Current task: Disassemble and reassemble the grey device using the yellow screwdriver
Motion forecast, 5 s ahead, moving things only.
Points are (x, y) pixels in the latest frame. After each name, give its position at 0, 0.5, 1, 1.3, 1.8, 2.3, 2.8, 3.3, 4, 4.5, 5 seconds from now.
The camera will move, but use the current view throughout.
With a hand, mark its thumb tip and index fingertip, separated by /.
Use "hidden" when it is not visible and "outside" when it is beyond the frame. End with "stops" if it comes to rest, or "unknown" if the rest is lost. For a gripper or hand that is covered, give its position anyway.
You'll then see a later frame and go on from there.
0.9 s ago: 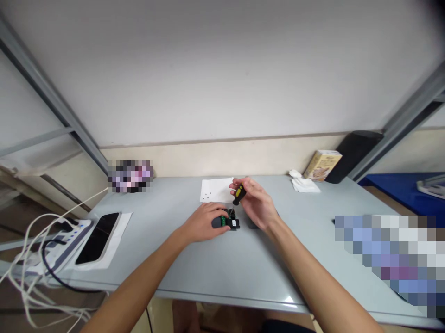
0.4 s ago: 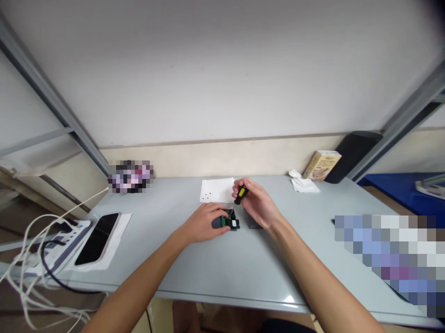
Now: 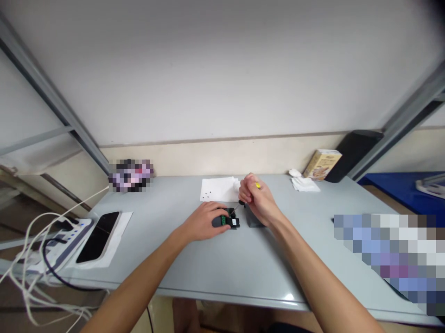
yellow and black screwdriver: (249, 195) (246, 194) (283, 199) (283, 215) (254, 224) (263, 198) (238, 190) (237, 190) (240, 193) stops
grey device base with circuit board: (226, 219) (225, 220) (224, 219) (222, 219) (217, 217) (228, 222) (226, 212) stops
grey device cover: (254, 220) (254, 220) (254, 220) (257, 212) (232, 218) (228, 216) (225, 206) stops
left hand: (229, 227)/(228, 219) (229, 227)/(228, 220) (223, 233)/(228, 213) (212, 232)/(220, 212) (216, 234)/(220, 205) (219, 233)/(221, 211) (213, 208)/(211, 217) (206, 197)/(209, 203) (205, 197)/(208, 199) (207, 198)/(207, 202) (206, 200)/(209, 203)
right hand: (250, 175)/(248, 186) (245, 176)/(245, 185) (267, 207)/(263, 197) (267, 222)/(261, 209) (242, 232)/(235, 217) (247, 194)/(244, 194) (234, 183)/(234, 190) (236, 183)/(234, 190) (241, 182)/(236, 193) stops

